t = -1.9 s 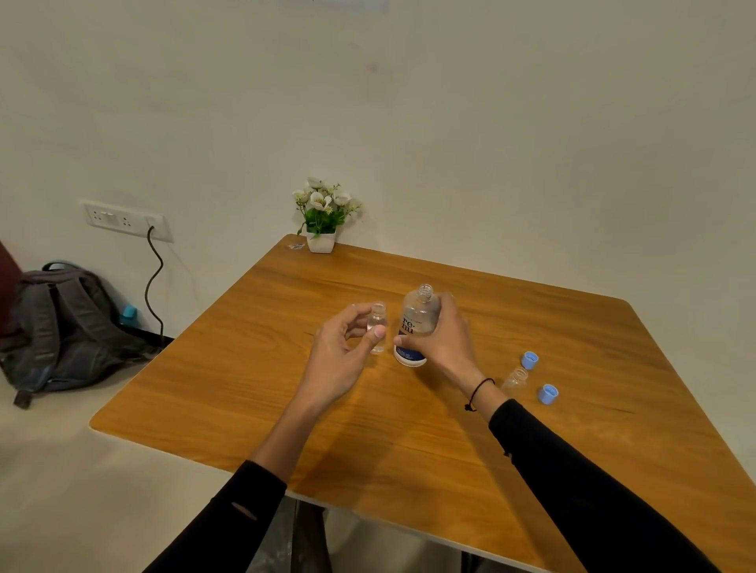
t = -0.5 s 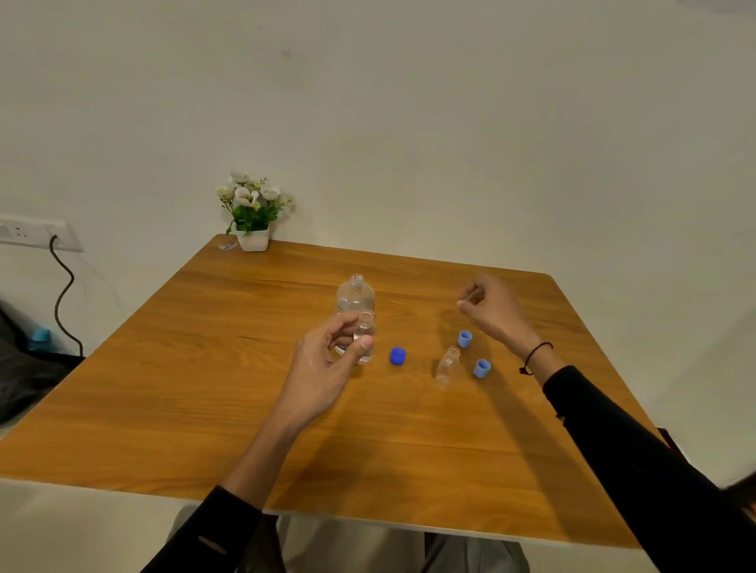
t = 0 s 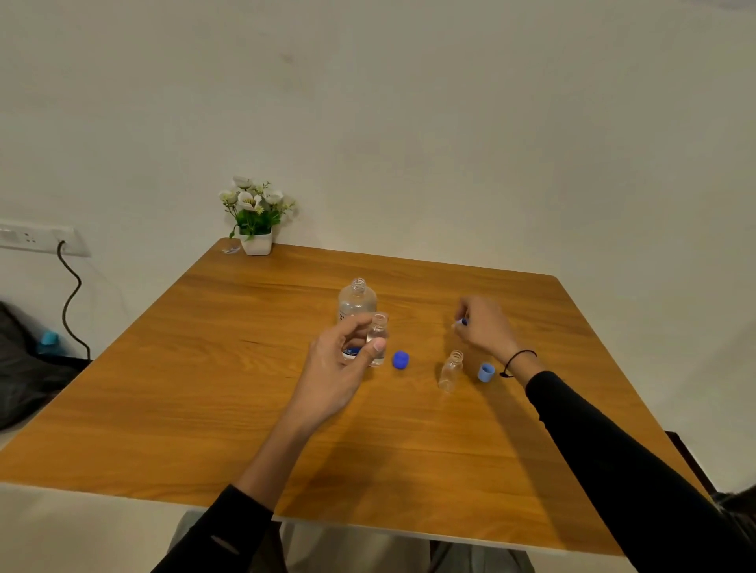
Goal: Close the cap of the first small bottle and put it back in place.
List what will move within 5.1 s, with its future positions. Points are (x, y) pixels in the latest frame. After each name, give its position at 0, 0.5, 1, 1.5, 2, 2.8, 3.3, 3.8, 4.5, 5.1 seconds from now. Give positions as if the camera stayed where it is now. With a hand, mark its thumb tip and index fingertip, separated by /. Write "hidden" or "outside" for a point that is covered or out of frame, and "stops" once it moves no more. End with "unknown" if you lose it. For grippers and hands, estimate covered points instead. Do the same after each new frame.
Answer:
small clear bottle: (377, 339) (393, 338) (396, 337) (398, 337) (400, 336) (405, 333) (440, 301) (501, 268) (501, 282) (497, 283)
small light blue cap: (462, 321) (409, 302) (403, 314) (406, 315) (408, 313) (412, 311) (448, 282) (508, 250) (507, 269) (503, 270)
left hand: (381, 339)/(382, 313) (398, 337)/(402, 314) (402, 335)/(402, 318) (405, 336)/(403, 319) (409, 332)/(409, 316) (411, 332)/(410, 317) (441, 306)/(439, 282) (455, 288)/(455, 276) (449, 324)/(450, 315) (457, 369)/(455, 350)
right hand: (459, 324)/(460, 323) (409, 297)/(404, 289) (407, 310)/(393, 303) (407, 323)/(400, 309) (395, 328)/(403, 298) (408, 315)/(412, 309) (432, 287)/(448, 282) (496, 253)/(509, 252) (499, 272)/(520, 258) (476, 299)/(484, 287)

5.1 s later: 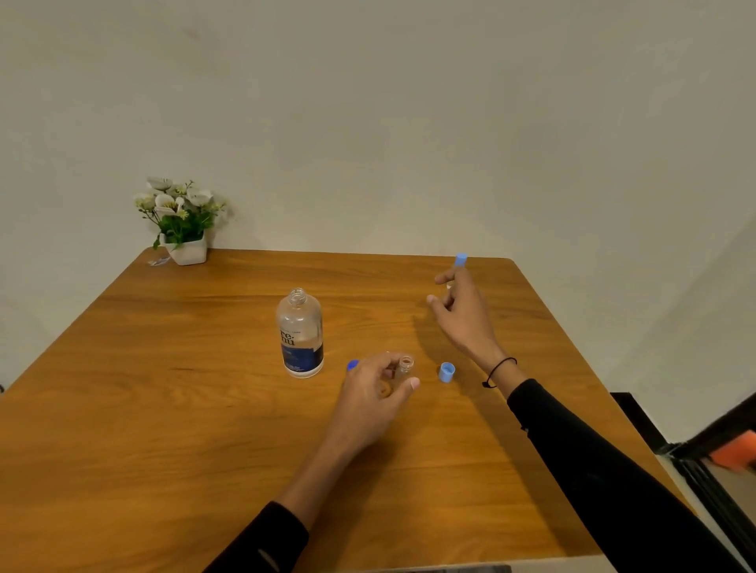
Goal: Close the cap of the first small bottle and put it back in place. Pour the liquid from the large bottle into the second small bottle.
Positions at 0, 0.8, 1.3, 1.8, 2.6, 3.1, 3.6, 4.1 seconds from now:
large clear bottle with blue label: (301, 334) (295, 336) (284, 344) (284, 339) (297, 335) (303, 331) stops
small clear bottle: (400, 377) (254, 373) (235, 358) (239, 350) (254, 349) (257, 350) stops
left hand: (414, 377)/(412, 355) (264, 374)/(258, 353) (242, 358)/(234, 330) (246, 354)/(242, 320) (261, 355)/(256, 321) (263, 356)/(258, 321) (266, 356)/(261, 323) (267, 356)/(263, 325)
right hand: (431, 296)/(437, 283) (269, 357)/(302, 296) (264, 359)/(280, 297) (273, 366)/(269, 294) (300, 364)/(279, 295) (313, 356)/(284, 291) stops

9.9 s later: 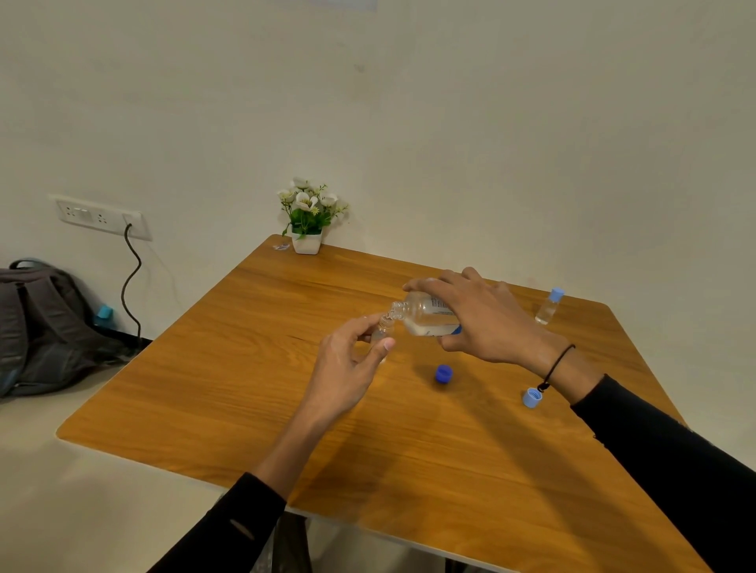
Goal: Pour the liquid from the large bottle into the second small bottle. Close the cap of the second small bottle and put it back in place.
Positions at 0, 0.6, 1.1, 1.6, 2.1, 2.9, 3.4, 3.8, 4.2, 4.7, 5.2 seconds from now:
large clear bottle with blue label: (430, 313) (430, 314) (430, 314) (430, 314) (431, 314) (428, 315) (425, 320) (424, 326) (409, 326) stops
small clear bottle: (382, 334) (381, 334) (381, 334) (381, 334) (381, 334) (380, 334) (381, 332) (372, 325) (367, 329) (382, 333) (417, 341)
left hand: (388, 338)/(384, 311) (387, 337)/(384, 309) (386, 338)/(383, 309) (387, 337)/(384, 308) (388, 338)/(384, 310) (388, 337)/(387, 311) (389, 332)/(389, 306) (378, 325)/(377, 299) (375, 329)/(372, 304) (387, 335)/(389, 308) (423, 340)/(416, 313)
right hand: (436, 337)/(409, 278) (436, 338)/(409, 279) (436, 338)/(409, 279) (436, 337)/(410, 278) (438, 337)/(409, 279) (431, 341)/(410, 281) (415, 351)/(413, 287) (400, 341)/(423, 287) (384, 336)/(416, 296) (428, 336)/(444, 320) (532, 397)/(527, 393)

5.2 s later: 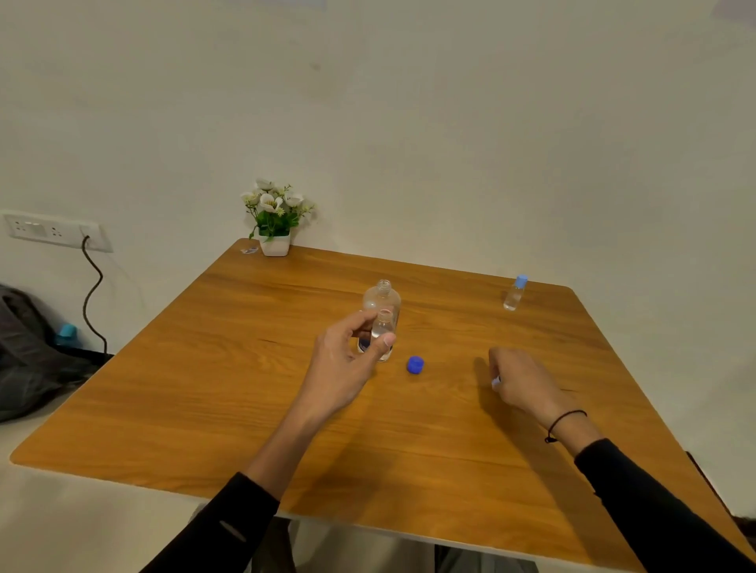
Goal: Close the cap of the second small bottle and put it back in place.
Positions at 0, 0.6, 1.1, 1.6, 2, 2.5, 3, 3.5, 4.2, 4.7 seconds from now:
small clear bottle: (514, 297) (514, 297) (514, 297) (514, 297) (514, 297) (514, 297) (514, 297) (514, 297) (513, 276) (514, 272)
small clear bottle: (383, 334) (405, 336) (416, 340) (422, 342) (431, 344) (445, 345) (524, 339) (553, 323) (537, 280) (535, 276)
small light blue cap: (521, 282) (521, 282) (521, 282) (521, 282) (521, 282) (521, 282) (521, 282) (521, 282) (518, 263) (520, 258)
small light blue cap: (496, 383) (440, 302) (428, 321) (437, 324) (445, 325) (461, 326) (540, 321) (567, 305) (545, 266) (542, 262)
left hand: (389, 333)/(381, 307) (412, 339)/(412, 315) (425, 344)/(426, 327) (431, 349)/(430, 330) (441, 346)/(442, 328) (453, 348)/(451, 331) (528, 344)/(517, 313) (518, 309)/(502, 283) (517, 283)/(508, 278) (519, 290)/(499, 276)
right hand: (501, 380)/(495, 377) (429, 307)/(432, 294) (419, 325)/(414, 313) (426, 330)/(441, 323) (432, 349)/(447, 312) (451, 327)/(457, 328) (515, 332)/(528, 327) (551, 313)/(561, 311) (531, 285)/(539, 283) (534, 289)/(547, 285)

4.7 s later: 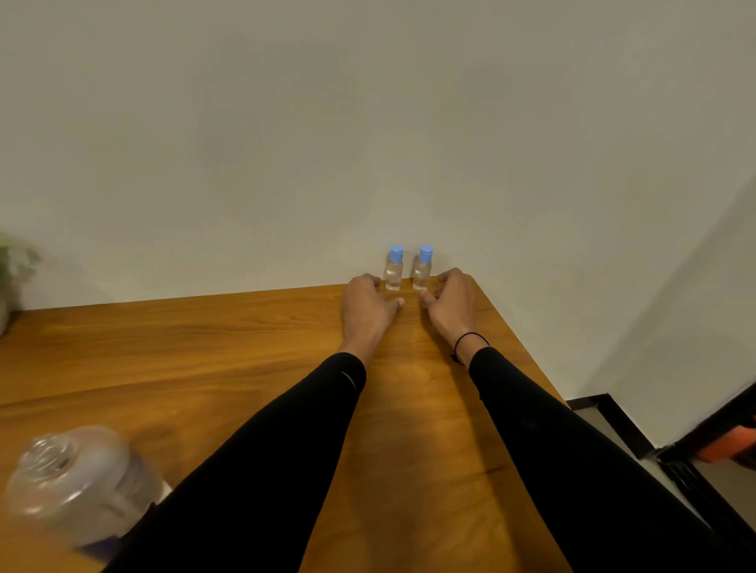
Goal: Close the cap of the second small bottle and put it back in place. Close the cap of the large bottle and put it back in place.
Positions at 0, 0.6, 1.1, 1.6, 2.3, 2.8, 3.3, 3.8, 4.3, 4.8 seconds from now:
large clear bottle with blue label: (92, 494) (92, 494) (92, 494) (92, 494) (94, 513) (95, 512) (100, 500) (102, 492) (101, 486) (45, 411)
dark blue cap: outside outside (205, 563) (59, 467) outside (7, 467) (17, 451) (12, 446) outside outside
left hand: (404, 299)/(376, 283) (313, 430)/(301, 422) (88, 572)/outside (78, 550)/outside (99, 498)/(38, 428) (104, 502)/(46, 430) (105, 488)/(42, 417) (103, 482)/(48, 413) (104, 470)/(41, 407) (54, 392)/outside
right hand: (423, 292)/(439, 283) (333, 419)/(337, 403) (187, 570)/(182, 528) (78, 448)/(71, 425) (55, 452)/(14, 463) (39, 457)/(47, 440) (44, 457)/(29, 421) outside/(67, 397) (35, 434)/(16, 425) (46, 471)/(99, 356)

